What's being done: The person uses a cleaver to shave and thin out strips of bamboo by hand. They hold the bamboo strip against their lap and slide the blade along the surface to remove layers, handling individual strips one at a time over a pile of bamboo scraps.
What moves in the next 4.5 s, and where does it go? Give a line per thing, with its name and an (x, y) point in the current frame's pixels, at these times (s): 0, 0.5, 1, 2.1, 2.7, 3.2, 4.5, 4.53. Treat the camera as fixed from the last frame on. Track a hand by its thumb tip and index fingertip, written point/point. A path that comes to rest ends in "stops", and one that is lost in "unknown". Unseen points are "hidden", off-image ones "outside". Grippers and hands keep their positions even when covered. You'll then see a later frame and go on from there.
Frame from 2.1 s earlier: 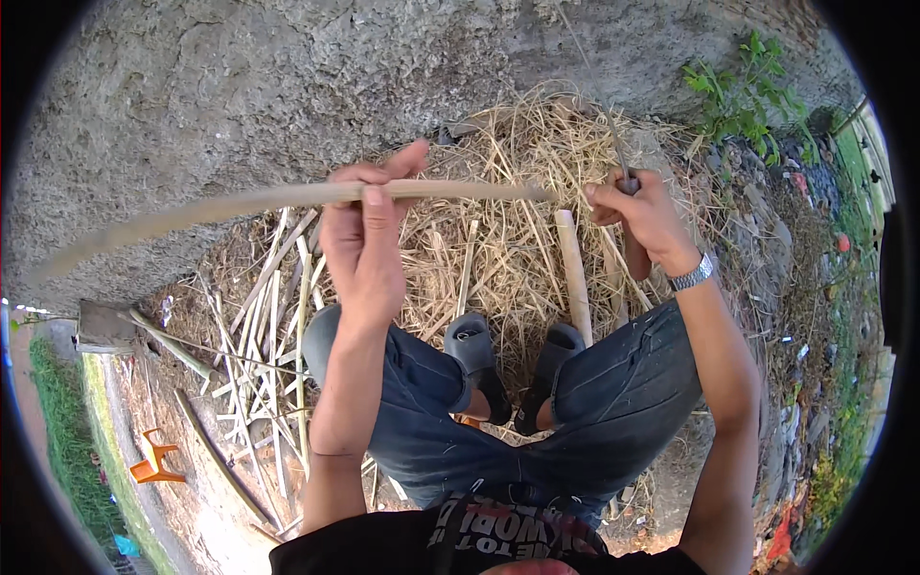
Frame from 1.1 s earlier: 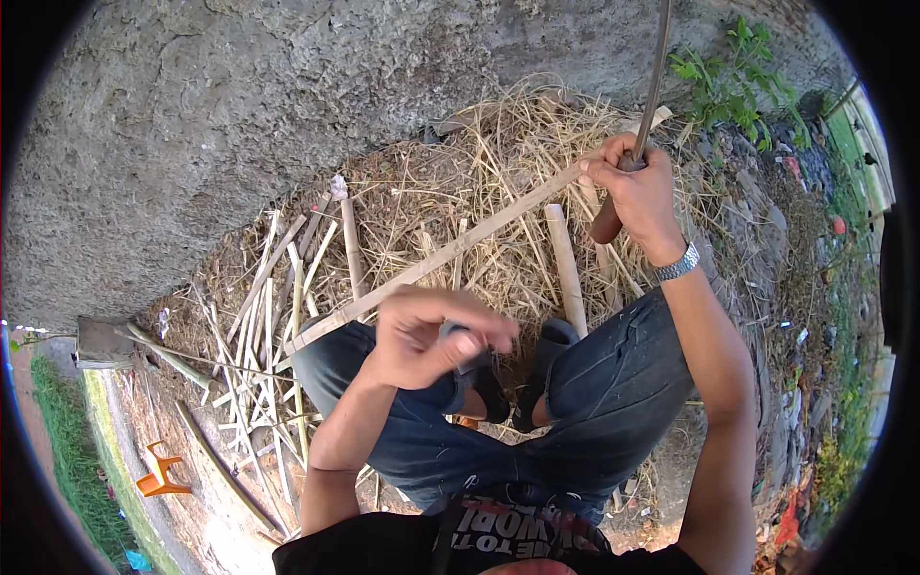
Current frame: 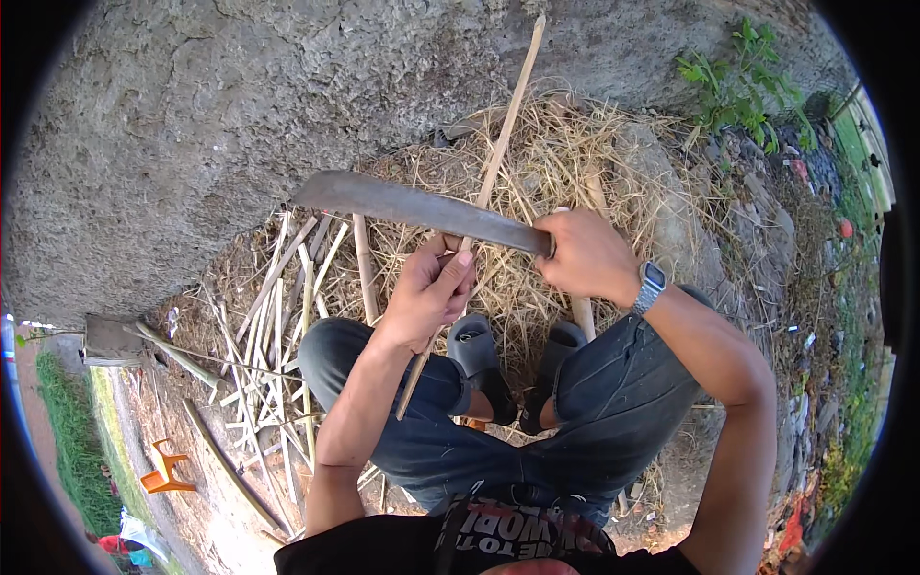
long bamboo strip: (482, 204) (486, 217) (491, 248) (521, 221) (536, 262) (681, 94) (695, 148) (695, 149)
steel cleaver with wooden handle: (460, 218) (458, 233) (485, 195) (662, 104) (695, 132) (722, 206) (674, 296) (675, 295)
left hand: (469, 250)/(472, 256) (473, 260)/(476, 266) (478, 283)/(481, 292) (467, 307)/(482, 314) (412, 345)/(461, 289) unknown
right hand: (547, 244)/(555, 233) (550, 267)/(548, 250) (572, 227)/(582, 220) (620, 144)/(630, 162) (653, 121)/(637, 123) (743, 153)/(730, 160) (665, 320)/(653, 333) (669, 318)/(653, 331)

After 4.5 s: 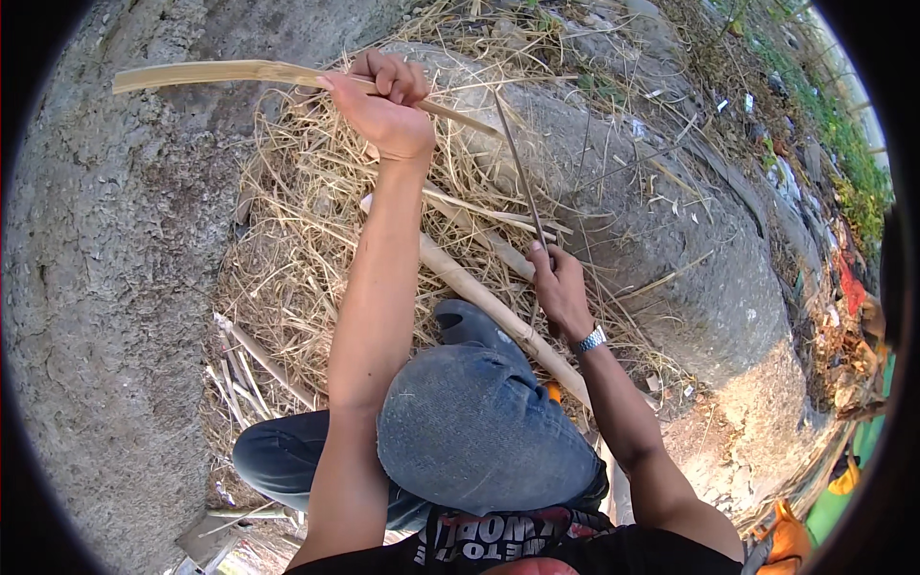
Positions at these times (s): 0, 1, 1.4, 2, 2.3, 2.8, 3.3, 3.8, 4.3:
long bamboo strip: (342, 83) (313, 88) (339, 72) (341, 71) (325, 75) (335, 73) (305, 100) (322, 88) (327, 78)
steel cleaver with wooden handle: (530, 207) (534, 194) (525, 186) (526, 198) (568, 134) (531, 172) (533, 192) (513, 199) (530, 188)
left hand: (302, 76)/(376, 87) (280, 96)/(359, 94) (302, 74)/(376, 81) (304, 76)/(376, 84) (290, 75)/(363, 84) (296, 79)/(368, 88) (270, 102)/(340, 100) (287, 90)/(355, 95) (303, 67)/(369, 84)
right hand: (535, 243)/(534, 261) (545, 228)/(537, 256) (542, 217)/(537, 257) (534, 221)/(534, 250) (558, 185)/(532, 226) (544, 209)/(535, 250) (549, 220)/(543, 259) (529, 228)/(533, 249) (533, 230)/(530, 261)

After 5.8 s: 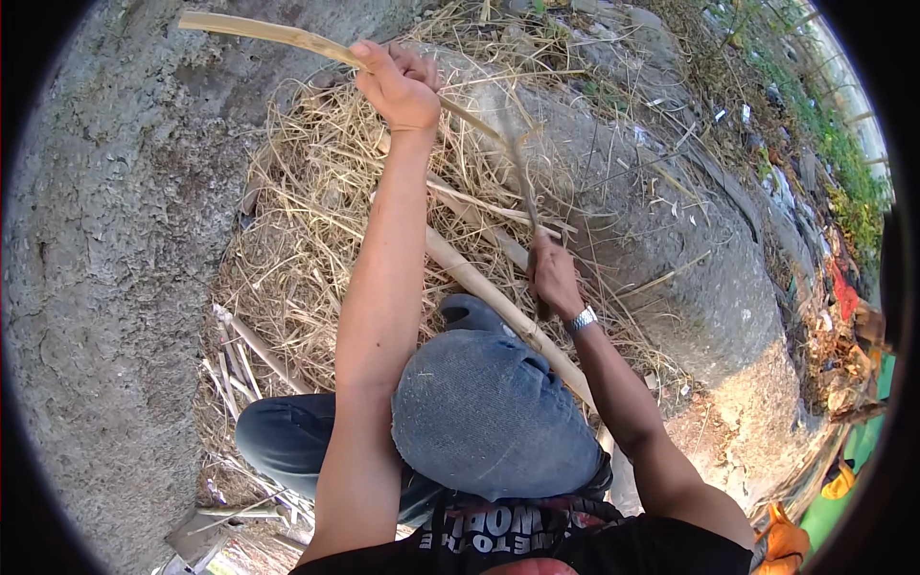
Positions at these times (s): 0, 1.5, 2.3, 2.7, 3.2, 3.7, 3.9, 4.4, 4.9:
long bamboo strip: (367, 63) (359, 81) (368, 85) (415, 54) (444, 54) (410, 66) (401, 68) (395, 74) (367, 86)
steel cleaver with wooden handle: (526, 194) (541, 215) (542, 209) (529, 198) (528, 202) (524, 200) (554, 179) (523, 203) (525, 208)
left hand: (350, 42)/(397, 72) (330, 55)/(376, 83) (338, 59)/(375, 87) (450, 22)/(424, 61) (465, 27)/(444, 57) (437, 37)/(420, 66) (435, 40)/(413, 69) (419, 46)/(398, 78) (391, 57)/(383, 83)
right hand: (550, 226)/(540, 262) (553, 237)/(550, 270) (561, 242)/(547, 283) (548, 231)/(539, 275) (545, 226)/(534, 266) (542, 224)/(530, 265) (555, 220)/(540, 260) (547, 225)/(532, 265) (546, 222)/(537, 264)

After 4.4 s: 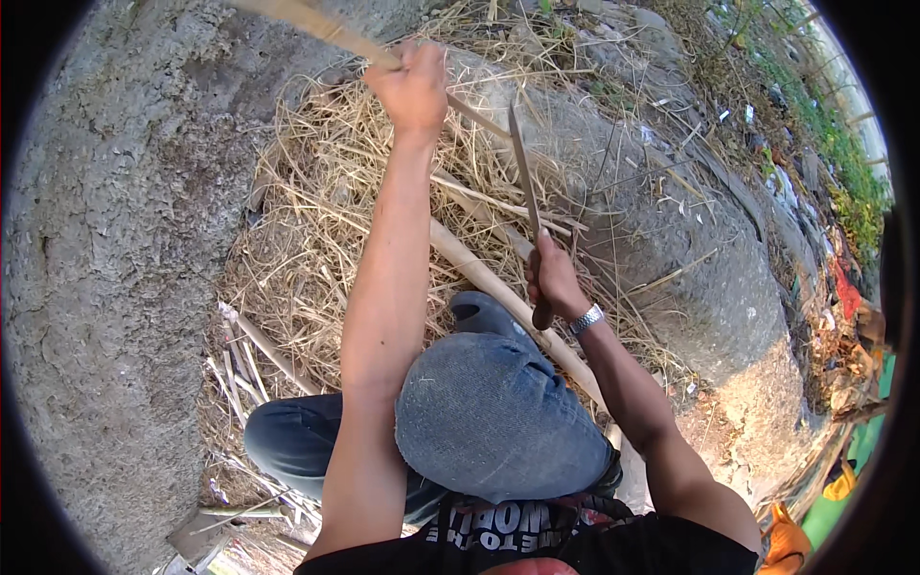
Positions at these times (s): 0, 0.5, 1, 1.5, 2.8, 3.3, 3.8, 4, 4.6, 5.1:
long bamboo strip: (405, 72) (377, 83) (376, 80) (395, 75) (407, 77) (412, 76) (395, 86) (408, 82) (416, 76) (404, 75)
steel cleaver with wooden handle: (529, 201) (531, 206) (546, 175) (565, 154) (568, 161) (537, 205) (575, 154) (532, 201) (539, 203) (587, 159)
left hand: (430, 44)/(408, 75) (401, 55)/(393, 80) (400, 57)/(395, 82) (418, 46)/(411, 75) (425, 47)/(411, 82) (434, 54)/(417, 87) (397, 50)/(383, 83) (408, 39)/(395, 71) (419, 43)/(401, 75) (417, 48)/(390, 77)
right hand: (553, 222)/(539, 262) (552, 219)/(544, 261) (562, 207)/(551, 252) (571, 208)/(554, 254) (588, 188)/(567, 237) (555, 218)/(548, 254) (581, 187)/(549, 221) (544, 216)/(542, 248) (553, 225)/(548, 257) (582, 199)/(558, 234)

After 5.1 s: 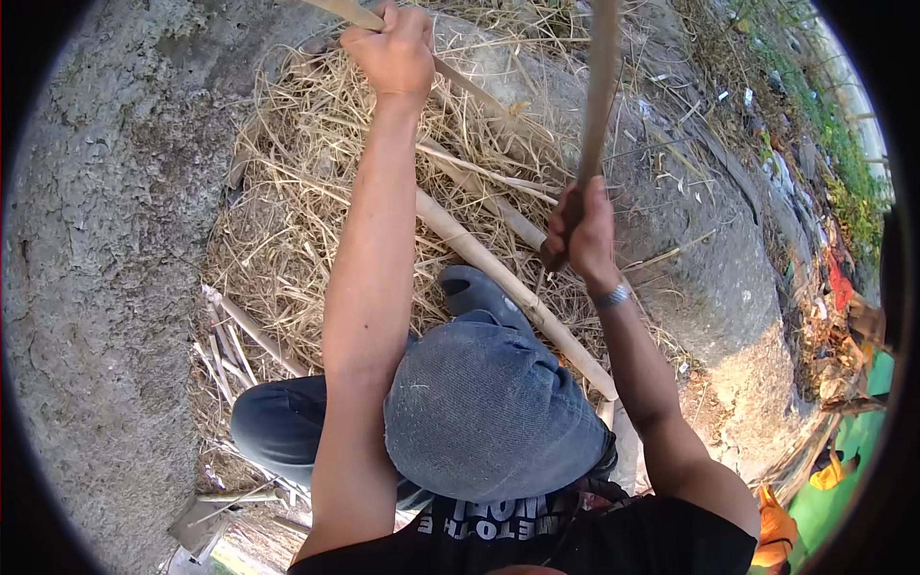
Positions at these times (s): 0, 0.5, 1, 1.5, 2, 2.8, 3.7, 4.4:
long bamboo strip: (400, 37) (388, 32) (433, 21) (426, 13) (435, 25) (425, 27) (380, 41) (398, 45)
steel cleaver with wooden handle: (594, 132) (604, 139) (558, 176) (539, 175) (533, 174) (562, 159) (571, 137) (524, 176)
left hand: (414, 9)/(384, 39) (365, 7)/(393, 30) outside/(431, 1) outside outside/(432, 8) outside/(428, 11) (377, 7)/(389, 26) (387, 9)/(396, 25)
right hand: (587, 173)/(560, 208) (616, 172)/(584, 210) (574, 208)/(562, 251) (557, 204)/(547, 246) (544, 198)/(536, 238) (553, 195)/(536, 230) (566, 189)/(540, 230) (545, 207)/(536, 236)

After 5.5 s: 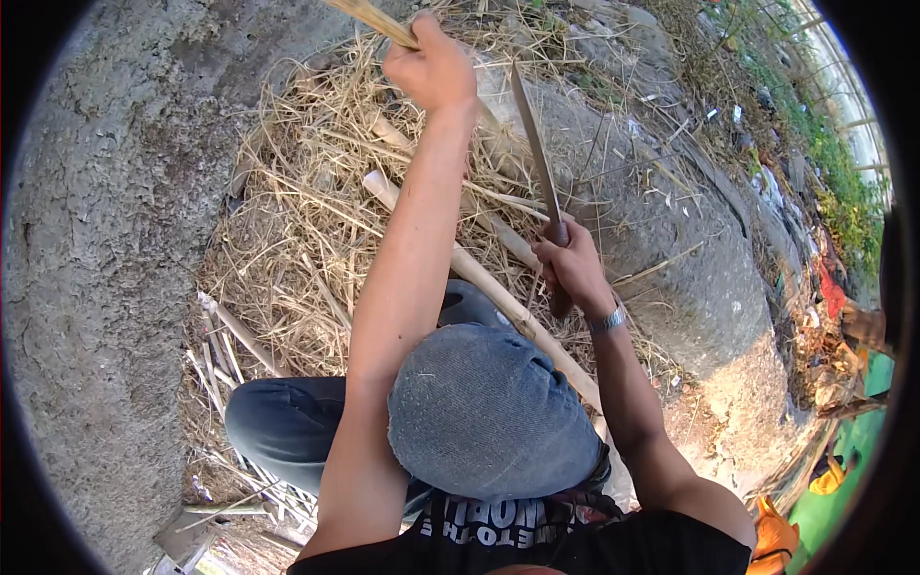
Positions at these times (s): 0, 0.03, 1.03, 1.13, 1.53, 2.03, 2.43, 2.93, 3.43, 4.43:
long bamboo strip: (428, 55) (425, 54) (411, 47) (404, 44) (420, 37) (404, 40) (400, 41) (364, 55) (362, 59) (349, 72)
steel cleaver with wooden handle: (546, 181) (549, 174) (555, 203) (560, 199) (548, 204) (541, 201) (536, 203) (539, 164) (530, 165) (512, 196)
left hand: (424, 9)/(434, 37) (421, 9)/(432, 36) (363, 26)/(406, 30) (351, 25)/(400, 22) (370, 7)/(399, 4) (342, 29)/(406, 38) (334, 29)/(392, 30) (311, 65)/(380, 58) (310, 76)/(375, 66) (299, 79)/(358, 60)
right hand: (554, 210)/(541, 230) (547, 218)/(546, 224) (563, 228)/(544, 260) (562, 233)/(545, 265) (546, 237)/(537, 269) (542, 229)/(530, 265) (541, 234)/(533, 269) (547, 211)/(530, 252) (528, 210)/(521, 245) (526, 215)/(526, 250)

